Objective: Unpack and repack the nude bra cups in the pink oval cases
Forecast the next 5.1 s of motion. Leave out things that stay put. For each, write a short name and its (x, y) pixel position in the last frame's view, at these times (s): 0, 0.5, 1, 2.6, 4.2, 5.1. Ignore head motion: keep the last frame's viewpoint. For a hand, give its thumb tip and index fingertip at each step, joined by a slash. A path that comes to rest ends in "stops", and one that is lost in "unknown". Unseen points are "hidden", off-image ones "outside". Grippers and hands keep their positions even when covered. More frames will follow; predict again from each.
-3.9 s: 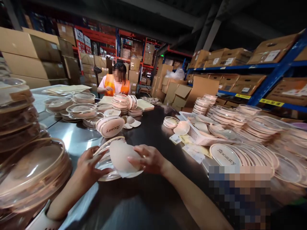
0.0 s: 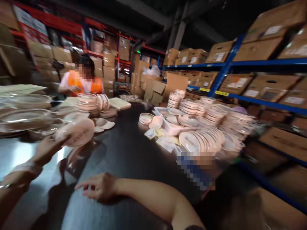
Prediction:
pink oval case with clear lid: hidden (82, 167) hidden (83, 172) (68, 154) (68, 154)
nude bra cups: hidden hidden hidden (74, 173) (82, 200) (78, 192)
paper insert packet: hidden hidden hidden hidden (97, 176) (102, 158)
right hand: (81, 197)/(77, 189) (105, 155)/(93, 161) (81, 188)/(68, 205) (95, 160)/(92, 160) (92, 188)/(100, 187) (103, 157)/(110, 151)

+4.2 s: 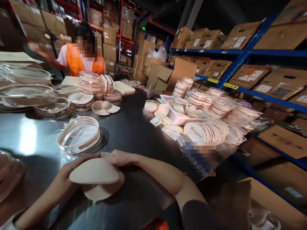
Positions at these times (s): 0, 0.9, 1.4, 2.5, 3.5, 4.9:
pink oval case with clear lid: (79, 135) (79, 135) (79, 135) (79, 135) (79, 135) (99, 151)
nude bra cups: (97, 177) (91, 169) (93, 169) (88, 182) (109, 142) hidden
paper insert packet: (106, 157) (111, 141) (115, 136) (91, 146) (99, 162) hidden
left hand: (90, 168)/(94, 159) (77, 152)/(92, 148) (75, 152)/(93, 146) (90, 158)/(91, 160) (90, 162)/(83, 142) (89, 165)/(82, 140)
right hand: (103, 166)/(110, 166) (112, 139)/(118, 134) (118, 132)/(120, 133) (103, 183)/(98, 191) unknown

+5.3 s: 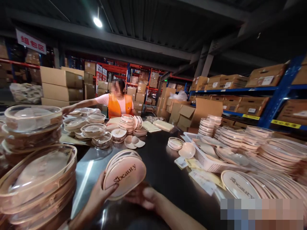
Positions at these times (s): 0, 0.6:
left hand: (118, 181)/(113, 169) (111, 186)/(114, 171)
right hand: (132, 182)/(124, 189) (138, 174)/(144, 185)

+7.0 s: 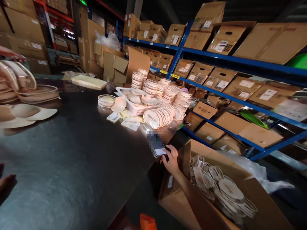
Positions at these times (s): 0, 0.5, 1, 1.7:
smartphone: (157, 144) (158, 144) (161, 138) hidden
right hand: (164, 155)/(162, 151) (157, 154)/(164, 144) (129, 159)/(125, 153) outside

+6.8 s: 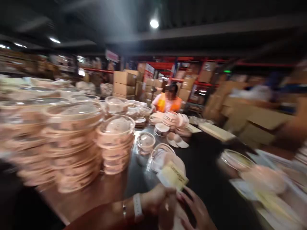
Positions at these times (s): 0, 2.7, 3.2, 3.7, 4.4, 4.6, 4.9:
nude bra cups: (174, 195) (203, 199) outside (191, 216) (199, 207) stops
paper insert packet: (173, 176) (191, 182) stops
left hand: (181, 189)/(183, 198) (186, 203)/(180, 195) (172, 186)/(165, 173) (184, 226)/(179, 215) (188, 212)/(182, 217) (185, 200)/(177, 213) (186, 198)/(173, 209)
right hand: (185, 219)/(181, 199) (243, 194)/(242, 186) outside/(193, 223) (196, 196)/(195, 202) (214, 196)/(214, 196) (213, 196)/(213, 196) (218, 199)/(217, 197)

